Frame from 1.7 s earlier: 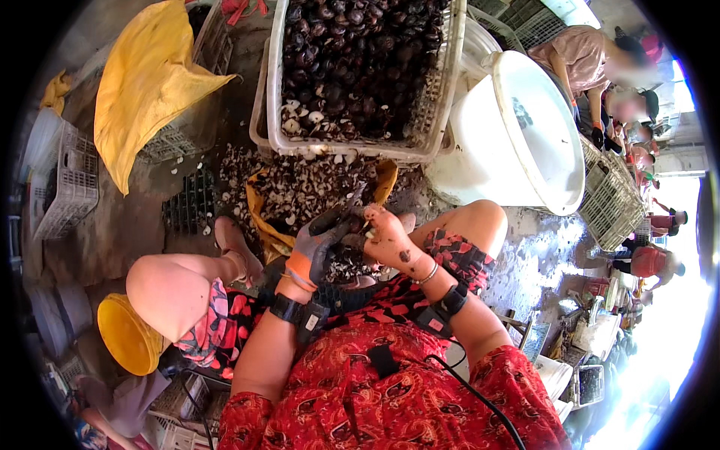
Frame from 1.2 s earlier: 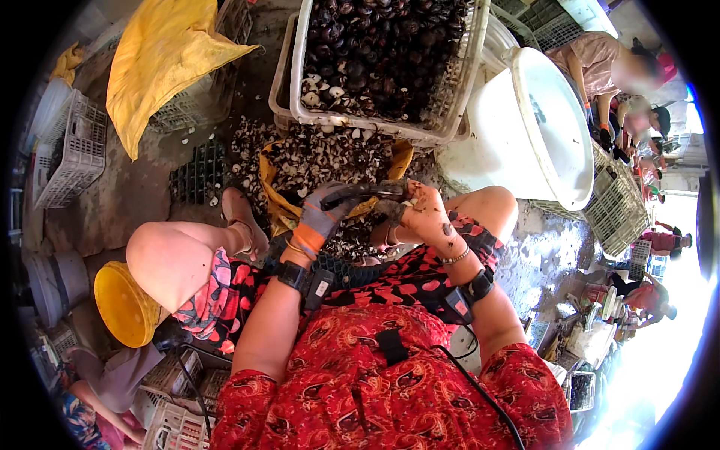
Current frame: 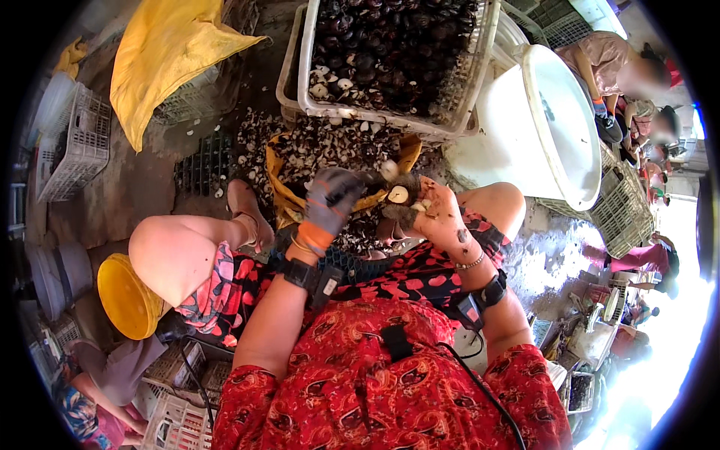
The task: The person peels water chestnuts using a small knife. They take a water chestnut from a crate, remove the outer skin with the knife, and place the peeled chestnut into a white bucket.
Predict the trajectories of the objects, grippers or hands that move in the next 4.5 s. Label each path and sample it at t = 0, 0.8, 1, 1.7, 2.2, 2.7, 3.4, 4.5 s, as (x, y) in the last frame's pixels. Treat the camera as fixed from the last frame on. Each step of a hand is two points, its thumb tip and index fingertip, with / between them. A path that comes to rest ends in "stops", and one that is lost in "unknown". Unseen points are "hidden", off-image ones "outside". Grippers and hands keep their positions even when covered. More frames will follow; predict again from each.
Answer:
small peeling knife: (369, 180) (351, 161) (350, 165) (334, 166) (350, 177) (370, 190) (362, 204) (356, 174)
left hand: (356, 191)/(362, 178) (347, 188)/(357, 181) (345, 203)/(349, 188) (318, 178)/(319, 168) (334, 195)/(335, 183) (352, 200)/(355, 191) (348, 210)/(357, 199) (340, 187)/(343, 175)
right hand: (394, 213)/(393, 192) (364, 210)/(369, 195) (361, 209)/(368, 201) (396, 190)/(397, 177) (397, 206)/(402, 187) (400, 202)/(397, 182) (410, 226)/(408, 204) (392, 212)/(385, 186)

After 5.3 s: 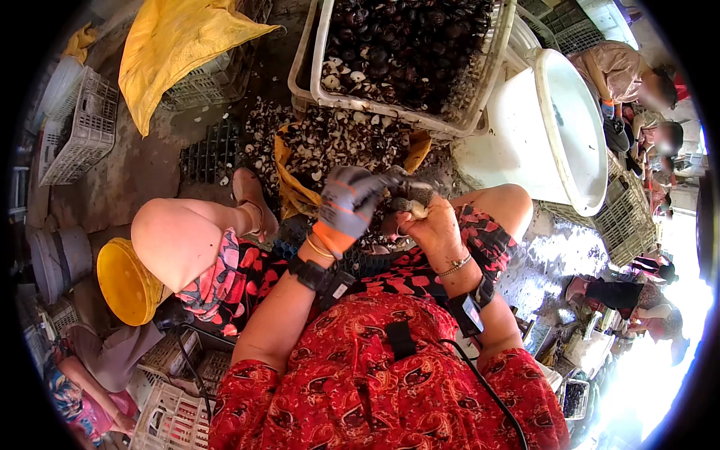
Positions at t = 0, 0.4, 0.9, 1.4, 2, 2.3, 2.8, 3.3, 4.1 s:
small peeling knife: (403, 182) (407, 177) (397, 185) (386, 180) (407, 190) (399, 188) (392, 185) (374, 173) (362, 171)
left hand: (370, 190)/(380, 178) (377, 192)/(385, 180) (365, 188)/(374, 176) (370, 192)/(376, 178) (376, 191)/(380, 176) (377, 192)/(379, 179) (372, 192)/(374, 179) (364, 189)/(368, 178) (351, 181)/(356, 173)

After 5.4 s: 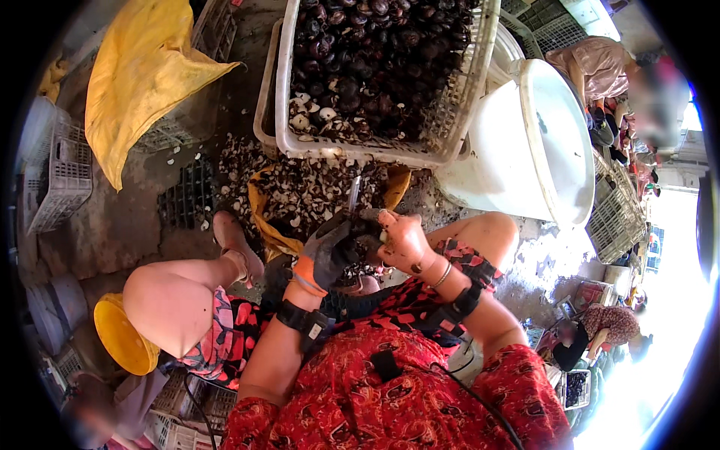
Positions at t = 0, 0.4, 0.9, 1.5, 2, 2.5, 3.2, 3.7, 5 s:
small peeling knife: (352, 202) (358, 219) (348, 218) (346, 216) (310, 200) (321, 204) (344, 194) (330, 201) hidden
left hand: (343, 226)/(354, 218) (354, 239)/(357, 223) (342, 235)/(342, 221) (328, 231)/(330, 218) (301, 219)/(302, 210) (312, 221)/(311, 212) (339, 232)/(348, 218) (307, 211)/(309, 201) (302, 220)/(302, 205)
right hand: (373, 242)/(372, 219) (361, 257)/(362, 229) (389, 254)/(379, 232) (379, 255)/(376, 229) (380, 187)/(376, 172) (413, 104)/(421, 110) (355, 241)/(358, 221) (354, 236)/(364, 220) (375, 269)/(370, 245)

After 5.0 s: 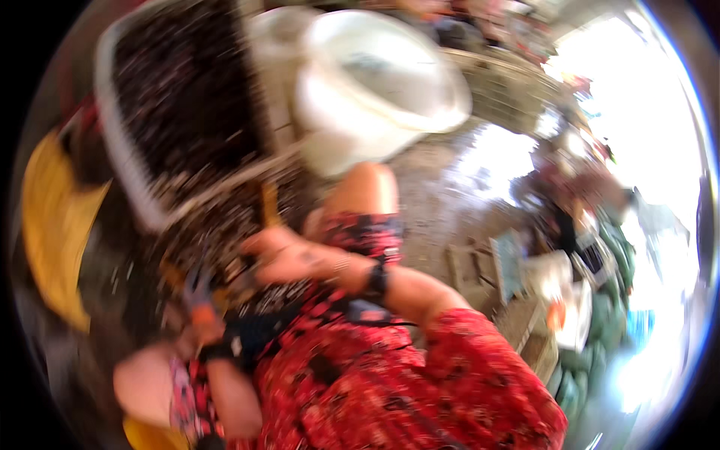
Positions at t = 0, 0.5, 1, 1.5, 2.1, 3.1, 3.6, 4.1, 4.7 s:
water chestnut: hidden (250, 264) (244, 263) hidden hidden hidden hidden (236, 258) (264, 244)
left hand: (209, 274)/(205, 262) (221, 271)/(217, 262) (210, 273)/(204, 264) (234, 270)/(236, 255) (210, 270)/(205, 258) (217, 277)/(212, 265) (212, 276)/(208, 267) (210, 276)/(203, 264) (217, 275)/(212, 265)
right hand: (250, 277)/(240, 261) (262, 275)/(245, 262) (249, 277)/(240, 257) (261, 275)/(252, 260) (250, 262)/(251, 247) (269, 259)/(267, 249) (245, 282)/(246, 269) (247, 270)/(257, 254) (267, 243)/(255, 236)

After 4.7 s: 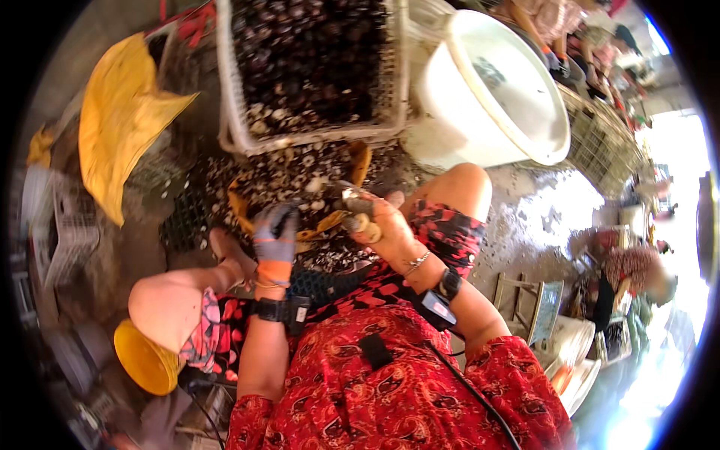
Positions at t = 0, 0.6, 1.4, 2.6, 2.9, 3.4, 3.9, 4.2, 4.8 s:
small peeling knife: (302, 200) (309, 204) (294, 199) (334, 211) (336, 206) (344, 211) (320, 206) (311, 205) (319, 205)
water chestnut: (353, 202) (347, 201) (345, 208) (347, 205) (347, 201) (348, 202) (348, 205) (347, 209) (355, 235)
left hand: (291, 216)/(289, 205) (313, 218)/(314, 208) (302, 214)/(302, 202) (320, 221)/(322, 208) (318, 217)/(321, 207) (323, 219)/(325, 209) (319, 221)/(321, 207) (314, 218)/(314, 206) (309, 218)/(308, 210)
right hand: (356, 202)/(346, 190) (362, 199)/(350, 194) (367, 199)/(355, 196) (364, 205)/(351, 198) (358, 198)/(346, 193) (366, 194)/(349, 191) (367, 201)/(350, 198) (362, 206)/(346, 202) (363, 222)/(356, 222)

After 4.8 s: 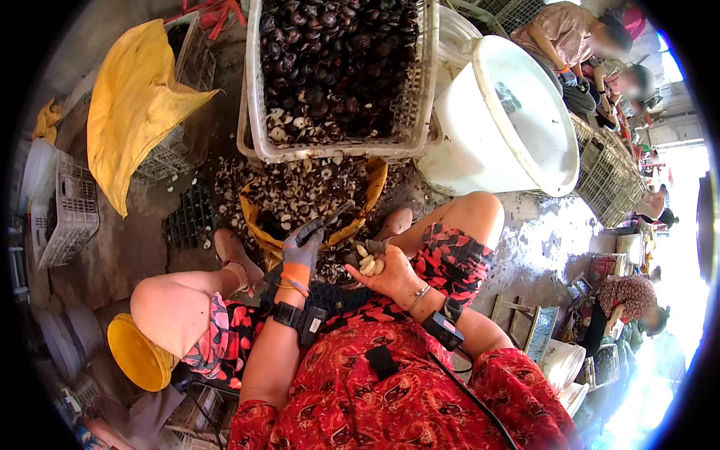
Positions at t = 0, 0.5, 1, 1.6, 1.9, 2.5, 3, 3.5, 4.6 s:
small peeling knife: (330, 218) (328, 217) (325, 213) (325, 210) (318, 204) (333, 206) (327, 210) (328, 215) (344, 218)
water chestnut: (363, 252) (470, 17) hidden hidden hidden hidden hidden hidden hidden
water chestnut: hidden hidden hidden hidden (361, 126) (348, 230) (367, 221) (365, 229) (375, 206)
left hand: (319, 231)/(319, 222) (321, 228)/(321, 219) (317, 225)/(316, 219) (318, 225)/(316, 217) (310, 221)/(308, 211) (335, 227)/(340, 216) (318, 225)/(318, 214) (323, 234)/(321, 220) (322, 237)/(323, 224)
right hand: (372, 240)/(366, 240) (494, 43)/(478, 38) (380, 127)/(388, 125) (363, 129)/(371, 134) (362, 132)/(366, 134) (351, 239)/(342, 223) (385, 233)/(366, 212) (377, 249)/(361, 223) (390, 222)/(380, 195)

